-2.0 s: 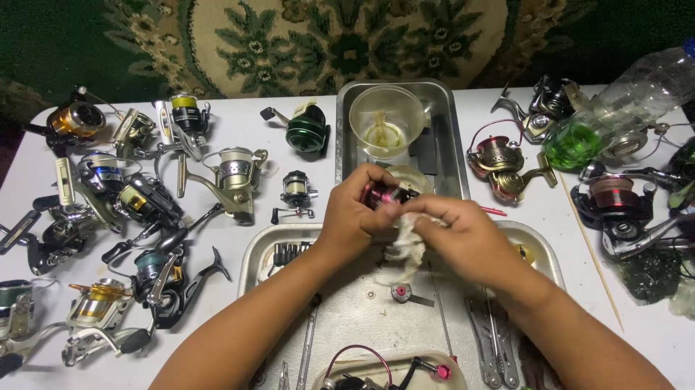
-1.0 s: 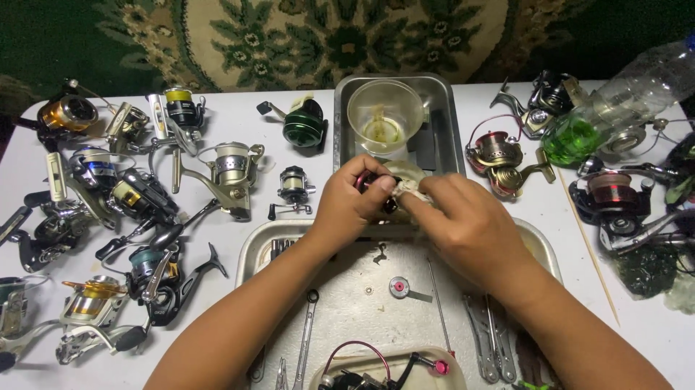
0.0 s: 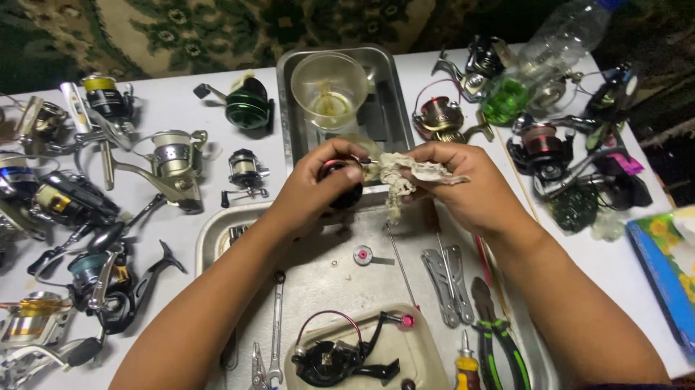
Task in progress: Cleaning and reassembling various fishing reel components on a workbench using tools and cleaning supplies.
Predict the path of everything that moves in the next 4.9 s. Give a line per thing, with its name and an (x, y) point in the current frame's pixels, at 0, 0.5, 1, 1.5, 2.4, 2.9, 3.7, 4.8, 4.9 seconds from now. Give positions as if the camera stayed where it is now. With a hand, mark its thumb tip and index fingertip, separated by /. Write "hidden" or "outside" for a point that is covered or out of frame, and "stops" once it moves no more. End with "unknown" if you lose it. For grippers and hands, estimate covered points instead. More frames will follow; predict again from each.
black and magenta reel spool: (340, 184) (349, 197) (346, 195) (345, 194) (348, 195) (352, 198) (340, 185) (356, 186) (359, 196)
large stained white tissue: (408, 175) (396, 200) (384, 184) (380, 174) (384, 169) (389, 177) (394, 173) (408, 195) (411, 201)
pink-handled screwdriver: (435, 229) (435, 229) (435, 229) (432, 234) (396, 186) (396, 181) hidden hidden hidden
left hand: (357, 177)/(363, 158) (374, 205)/(374, 196) (360, 175)/(368, 180) (355, 164)/(367, 168) (361, 167)/(371, 165) (353, 167)/(368, 174) (371, 179)/(373, 170) (345, 163)/(361, 160) (354, 175)/(370, 168)
right hand: (403, 176)/(398, 163) (432, 209)/(421, 190) (460, 248)/(441, 244) (447, 238)/(434, 242) (398, 186)/(389, 175) (403, 185)/(389, 173) (404, 182)/(388, 182) (427, 199)/(409, 177) (426, 202)/(415, 188)

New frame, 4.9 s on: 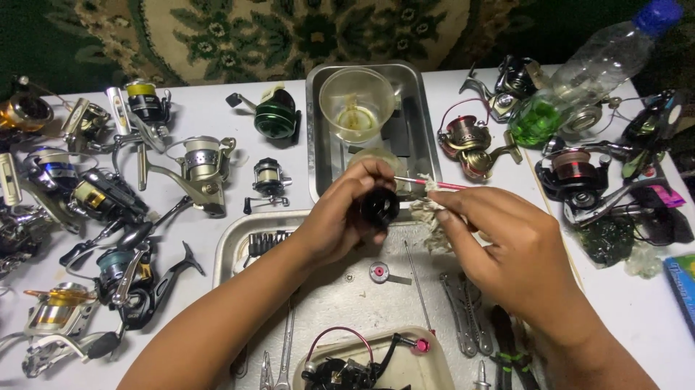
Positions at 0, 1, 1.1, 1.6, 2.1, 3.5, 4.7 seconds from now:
black and magenta reel spool: (377, 206) (357, 213) (361, 220) (369, 222) (378, 225) (358, 204) (359, 197)
large stained white tissue: (430, 214) (390, 205) (396, 217) (413, 214) (416, 274) stops
small torn wad of white tissue: hidden hidden hidden hidden (493, 164) (391, 191) (395, 195)
pink-handled screwdriver: hidden (481, 195) (472, 197) (505, 209) (546, 223) (437, 197) (438, 199)
left hand: (373, 185)/(390, 179) (375, 191)/(375, 193) (382, 201)/(382, 204) (390, 205)/(387, 209) (418, 248)/(430, 186) (382, 187)/(385, 191) (391, 196)/(394, 187)
right hand: (445, 217)/(435, 202) (427, 215)/(422, 164) (416, 228)/(408, 176) (489, 197)/(483, 209) (511, 177)/(503, 173) (406, 204)/(394, 182) (402, 191)/(393, 189)

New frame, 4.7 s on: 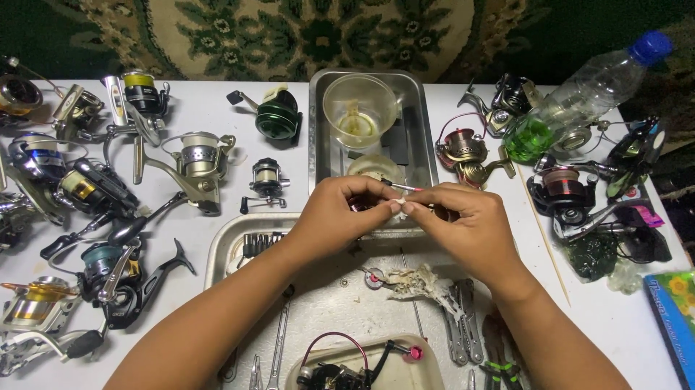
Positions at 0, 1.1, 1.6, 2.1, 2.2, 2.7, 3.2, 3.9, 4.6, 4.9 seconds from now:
black and magenta reel spool: (364, 206) (361, 207) (362, 212) (360, 210) (361, 212) (365, 214) (369, 221) (379, 217) (391, 220) (387, 215)
pink-handled screwdriver: (443, 212) (446, 226) (444, 223) (447, 226) (444, 220) (470, 214) (465, 212) (494, 240) (482, 231) (481, 229)
left hand: (396, 207)/(398, 198) (395, 205)/(398, 199) (397, 207)/(402, 205) (400, 202)/(403, 203) (402, 203)/(405, 205) (406, 205)/(405, 200) (400, 196)/(402, 196) (383, 186)/(390, 183) (394, 195)/(395, 197) (406, 208)/(406, 204)
right hand: (408, 203)/(399, 200) (422, 203)/(408, 199) (420, 206)/(403, 201) (420, 198)/(406, 199) (412, 203)/(403, 194) (414, 203)/(407, 199) (416, 201)/(404, 199) (424, 237)/(401, 220) (407, 229)/(400, 229) (408, 220)/(416, 235)

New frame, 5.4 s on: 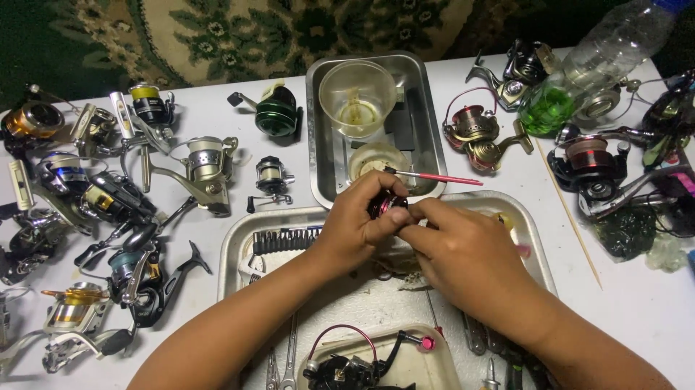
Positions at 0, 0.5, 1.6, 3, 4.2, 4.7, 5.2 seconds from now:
black and magenta reel spool: (388, 206) (380, 214) (394, 210) (389, 202) (411, 214) (413, 224) (412, 222)
small torn wad of white tissue: hidden hidden (402, 205) (392, 205) (413, 212) stops
pink-handled screwdriver: (489, 238) hidden (500, 234) (579, 227) (527, 249) (493, 255) (513, 252)
left hand: (402, 210)/(403, 196) (397, 230)/(396, 201) (384, 197)/(396, 189) (389, 209)/(416, 189) (421, 243)/(428, 199) (427, 255)/(431, 210) (423, 249)/(430, 206)
right hand: (427, 239)/(404, 229) (410, 245)/(398, 243) (418, 213)/(409, 213) (488, 229)/(462, 195) (452, 237)/(446, 221) (424, 239)/(430, 232) (440, 236)/(439, 233)

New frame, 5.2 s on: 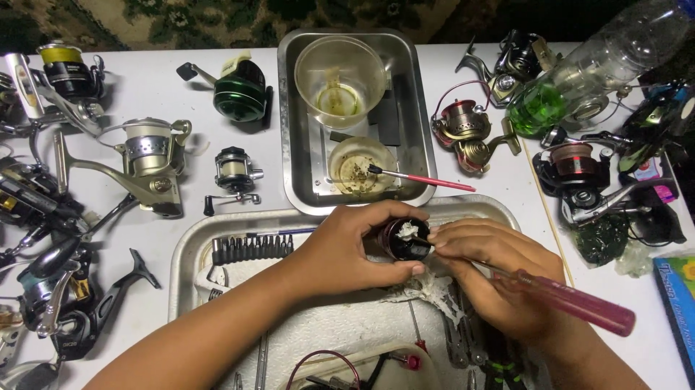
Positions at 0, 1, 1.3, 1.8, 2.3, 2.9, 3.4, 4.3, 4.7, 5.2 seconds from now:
black and magenta reel spool: (406, 238) (407, 252) (406, 246) (408, 250) (408, 252) (408, 253) (407, 252) (407, 254) (413, 256) (408, 248)
small torn wad of white tissue: (407, 231) (412, 246) (412, 246) (416, 251) (414, 256) (415, 255) (409, 256) (407, 262) (451, 252) (451, 251)
pink-handled screwdriver: (523, 283) (507, 297) (505, 303) (536, 273) (520, 292) (506, 312) (499, 306) (436, 290) (503, 262) (495, 243)
left hand: (419, 272)/(427, 220) (413, 290)/(432, 236) (414, 283)/(427, 227) (424, 294)/(425, 231) (424, 297)/(424, 232) (421, 303)/(418, 237) (419, 299)/(412, 234) (419, 297)/(420, 238) (427, 299)/(421, 241) (423, 285)/(416, 236)
right hand: (439, 257)/(439, 255) (442, 269)/(428, 271) (431, 268)/(426, 272) (438, 261)/(439, 254) (430, 273)/(440, 269) (449, 275)/(433, 276) (419, 278)/(432, 278) (431, 271)/(416, 258) (461, 265)/(454, 252) (476, 257)/(464, 255)

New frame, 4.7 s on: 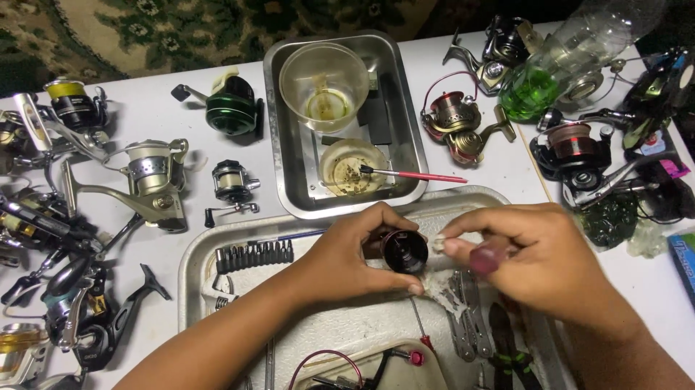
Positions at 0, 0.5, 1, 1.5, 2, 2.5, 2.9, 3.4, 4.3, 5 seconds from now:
black and magenta reel spool: (403, 250) (397, 243) (401, 247) (402, 256) (402, 255) (403, 258) (410, 257) (405, 254) (397, 254) (347, 145)
small torn wad of white tissue: (439, 244) (439, 243) (440, 243) (408, 254) (408, 257) (417, 250) (427, 244) (419, 245) (406, 247) hidden
pink-handled screwdriver: (491, 250) (486, 232) (490, 250) (436, 280) (412, 283) (406, 296) (462, 270) (470, 230) (416, 287) (345, 141)
left hand: (417, 292)/(412, 235) (413, 278)/(406, 231) (415, 283)/(412, 230) (422, 290)/(420, 241) (422, 292)/(423, 244) (416, 293)/(424, 238) (417, 292)/(424, 243) (415, 293)/(417, 236) (419, 287)/(418, 236) (351, 174)/(352, 130)
right hand: (449, 256)/(443, 244) (467, 248)/(456, 247) (483, 254)/(451, 240) (426, 261)/(420, 251) (431, 266)/(434, 259) (400, 279)/(405, 253) (437, 256)/(430, 246) (488, 239)/(470, 229) (425, 252)/(422, 252) (363, 151)/(363, 161)

